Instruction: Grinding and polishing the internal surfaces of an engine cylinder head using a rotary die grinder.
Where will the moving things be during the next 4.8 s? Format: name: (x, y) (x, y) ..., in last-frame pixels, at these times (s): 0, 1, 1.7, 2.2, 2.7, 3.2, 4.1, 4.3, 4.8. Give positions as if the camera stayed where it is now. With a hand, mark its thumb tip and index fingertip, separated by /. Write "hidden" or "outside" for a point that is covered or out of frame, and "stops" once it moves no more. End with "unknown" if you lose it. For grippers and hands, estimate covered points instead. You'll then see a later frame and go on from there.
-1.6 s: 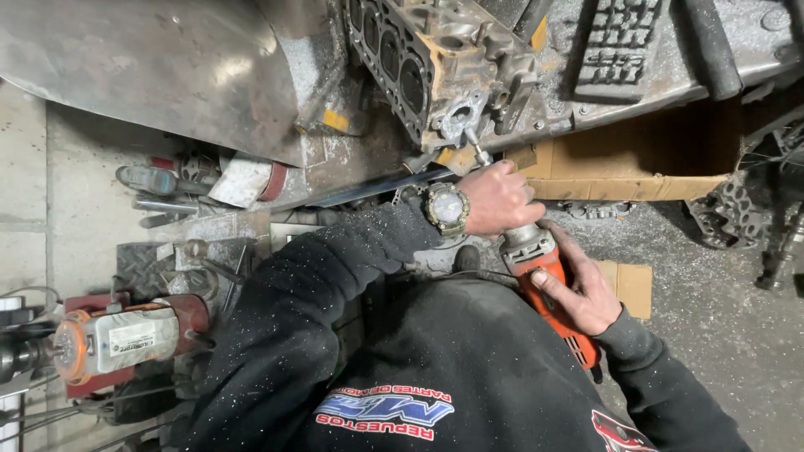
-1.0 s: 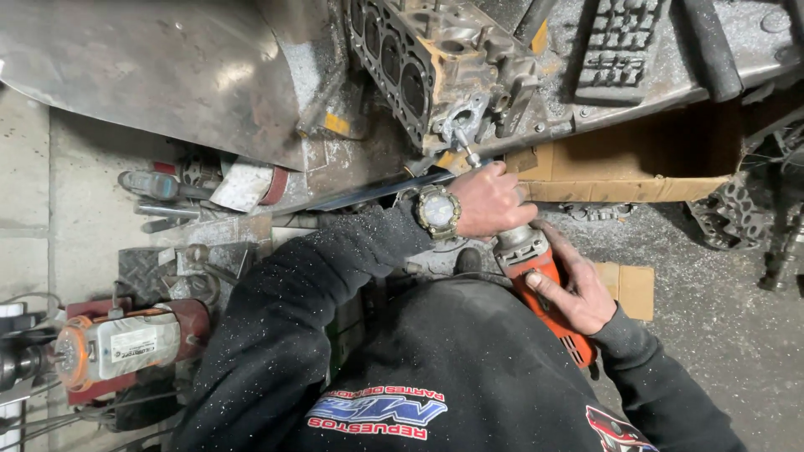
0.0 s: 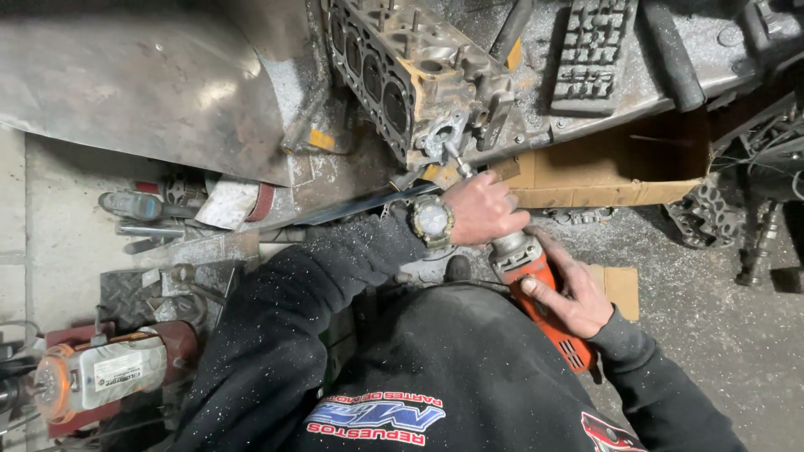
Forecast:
left hand: (511, 214)/(511, 214) (514, 202)/(511, 205) (513, 212)/(514, 212) (519, 198)/(515, 200) (523, 196)/(519, 198) (524, 201)/(523, 204) (512, 220)/(517, 220) (511, 223)/(518, 222) (520, 215)/(519, 218)
right hand: (523, 287)/(531, 235) (517, 282)/(527, 229) (521, 284)/(533, 233) (527, 276)/(537, 221) (526, 276)/(538, 221) (529, 278)/(541, 225) (521, 290)/(534, 241) stops

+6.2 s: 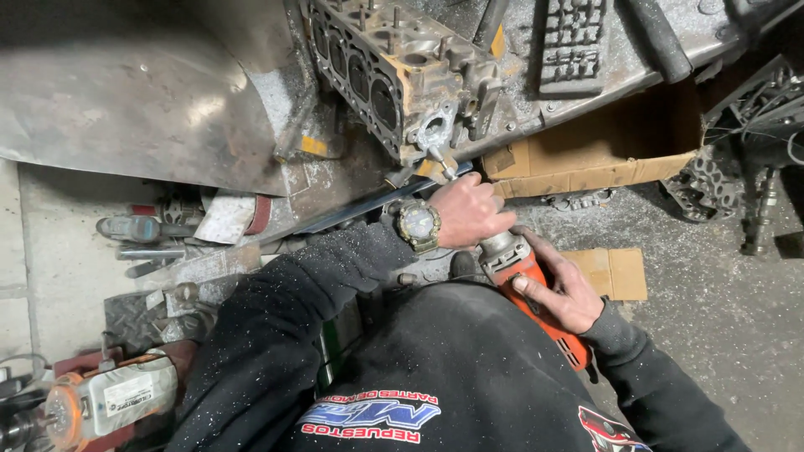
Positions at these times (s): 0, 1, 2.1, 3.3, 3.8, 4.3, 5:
orange die grinder: (511, 264) (516, 258) (502, 273) (298, 237) (299, 173) stops
left hand: (491, 218)/(497, 218) (500, 212)/(503, 211) (499, 223)/(495, 224) (321, 251)/(310, 238) (321, 190)/(300, 185) (321, 188)/(302, 183) (279, 30)/(281, 17)
right hand: (515, 287)/(517, 237) (512, 280)/(519, 231) (500, 308)/(509, 236) (303, 306)/(297, 270) (341, 239)/(331, 221) (454, 135)/(459, 108) (462, 70)/(479, 39)

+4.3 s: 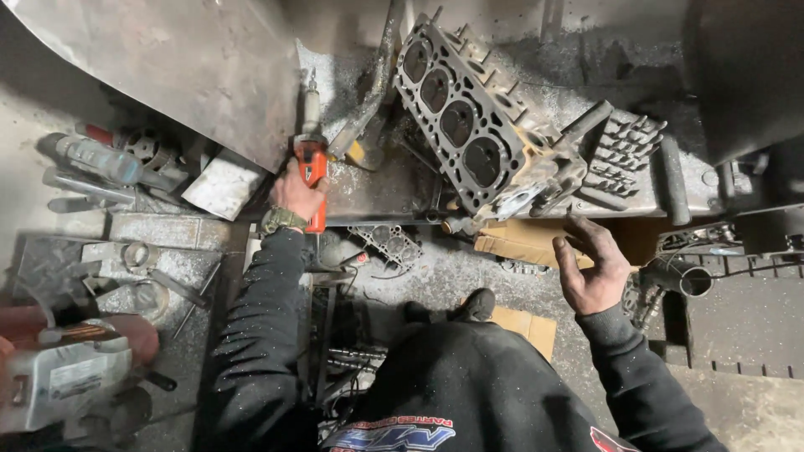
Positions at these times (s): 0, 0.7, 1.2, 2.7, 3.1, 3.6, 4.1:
metal engine cylinder head: (484, 126) (482, 135) (493, 137) (482, 140) (478, 132) (463, 110) (459, 105)
left hand: (324, 182)/(300, 165) (400, 31)/(401, 15) (456, 7)/(429, 34) (384, 42)/(383, 57) (376, 38)/(377, 53) (348, 76)/(348, 83) (351, 84)/(351, 88)
right hand: (554, 238)/(568, 219) (590, 196)/(597, 170) (609, 172)/(584, 165) (601, 130)/(604, 134) (578, 128)/(586, 111) (561, 41)/(554, 52) (562, 35)/(570, 47)

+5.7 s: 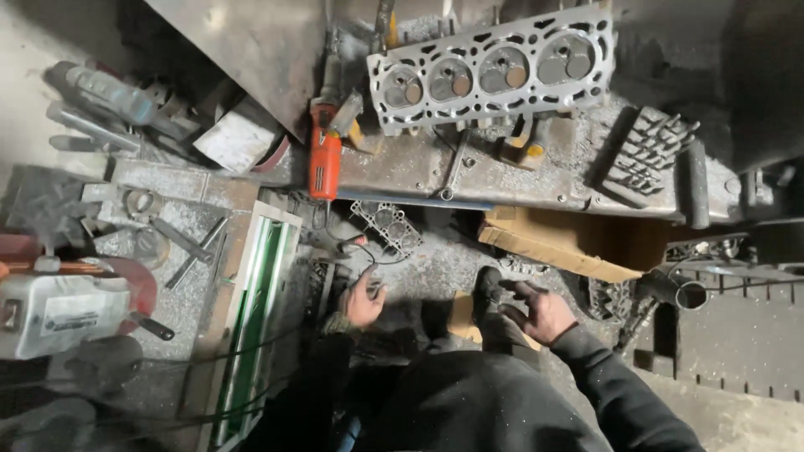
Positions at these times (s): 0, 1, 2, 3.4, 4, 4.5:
orange die grinder: (327, 119) (309, 188) (382, 209) (378, 180) (372, 179) (375, 173)
left hand: (386, 287)/(377, 269) (316, 219)/(292, 207) (325, 207)/(342, 228) (345, 152)/(352, 205) (329, 153)/(345, 207) (343, 144)/(351, 197)
right hand: (503, 315)/(505, 291) (491, 261)/(493, 256) (402, 163)/(408, 165) (408, 152)/(410, 151) stops

